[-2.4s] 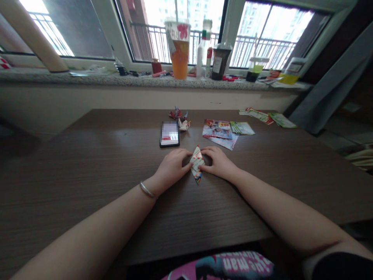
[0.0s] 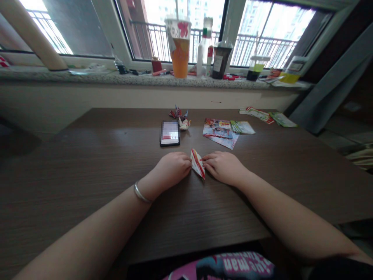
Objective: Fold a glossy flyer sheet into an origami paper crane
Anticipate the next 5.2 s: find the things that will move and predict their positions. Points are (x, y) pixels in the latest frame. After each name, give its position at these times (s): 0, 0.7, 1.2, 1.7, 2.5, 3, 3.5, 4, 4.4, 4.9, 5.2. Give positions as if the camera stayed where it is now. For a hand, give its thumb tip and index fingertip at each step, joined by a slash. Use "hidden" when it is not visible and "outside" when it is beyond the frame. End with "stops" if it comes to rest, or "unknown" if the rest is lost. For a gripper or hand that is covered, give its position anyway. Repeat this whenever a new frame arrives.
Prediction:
left hand: (191, 167)/(192, 169) (194, 170)/(198, 169) (194, 169)/(197, 169) (192, 167)/(194, 169) (195, 167)/(192, 167) (195, 166)/(191, 167) (193, 165)/(193, 165) (194, 165)/(191, 166) (195, 165)/(190, 167) (195, 162)/(189, 165) (195, 161)/(190, 164)
right hand: (204, 166)/(202, 165) (203, 163)/(200, 157) (208, 162)/(208, 163) (208, 162)/(204, 164) (200, 169)/(198, 167) (199, 168)/(200, 168) (200, 166)/(200, 167) (199, 165)/(200, 166) (199, 164)/(204, 167) stops

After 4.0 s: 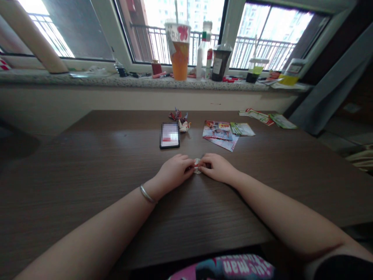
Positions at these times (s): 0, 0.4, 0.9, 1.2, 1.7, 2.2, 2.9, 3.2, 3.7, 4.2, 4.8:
right hand: (199, 168)/(200, 170) (199, 168)/(205, 170) (200, 166)/(207, 169) (201, 166)/(207, 168) (201, 167)/(206, 168) (201, 168)/(207, 168) (203, 169)/(203, 170) (203, 170)/(204, 172) (205, 170)/(204, 172) (206, 167)/(205, 167) (207, 167)/(204, 166)

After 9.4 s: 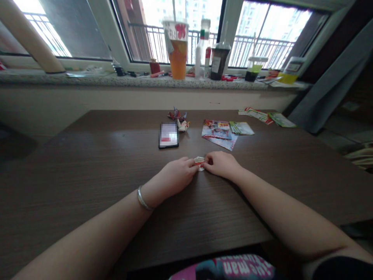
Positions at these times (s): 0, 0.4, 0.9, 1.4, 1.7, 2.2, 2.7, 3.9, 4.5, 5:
folded red and white flyer paper: (200, 163) (200, 163) (199, 162) (202, 162) (201, 163) (200, 164) (198, 167) (198, 170) stops
left hand: (193, 172)/(201, 168) (192, 173)/(199, 170) (191, 171)/(199, 167) (189, 173)/(197, 170) (189, 173)/(195, 172) (194, 170)/(197, 168) (195, 171)/(193, 171) (192, 167)/(194, 167) (192, 167)/(195, 166) (196, 174)/(196, 175)
right hand: (203, 164)/(208, 166) (203, 165)/(205, 165) (205, 166)/(205, 167) (211, 165)/(212, 169) (210, 166)/(210, 168) (205, 166)/(206, 167) (201, 171)/(202, 169) stops

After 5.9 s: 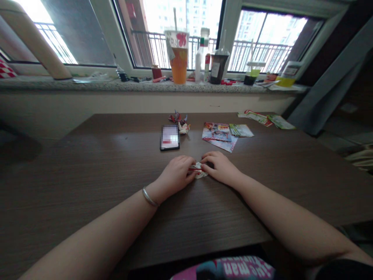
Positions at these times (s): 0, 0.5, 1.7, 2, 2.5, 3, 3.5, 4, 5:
right hand: (202, 167)/(201, 166) (202, 168)/(202, 166) (202, 171)/(199, 170) (202, 173)/(201, 173) (200, 174)/(198, 170) (199, 174)/(200, 175) (200, 170)/(201, 172) (199, 168)/(204, 170) (199, 166)/(204, 169)

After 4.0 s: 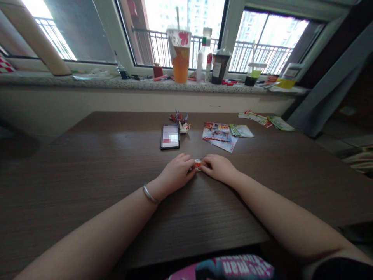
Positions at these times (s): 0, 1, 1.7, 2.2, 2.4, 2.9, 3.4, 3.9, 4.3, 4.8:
left hand: (196, 170)/(193, 172) (196, 167)/(191, 170) (197, 167)/(192, 168) (194, 168)/(197, 169) (194, 169)/(196, 170) (195, 173)/(197, 171) (194, 175)/(198, 171) (192, 175)/(197, 171) (192, 175)/(193, 175) (189, 174)/(192, 177)
right hand: (200, 167)/(205, 170) (200, 165)/(205, 168) (201, 166)/(206, 168) (202, 166)/(205, 166) (203, 165)/(206, 166) (204, 164)/(205, 165) (205, 170)/(203, 170) (205, 169)/(206, 171) (207, 169)/(207, 171) (208, 171)/(206, 172)

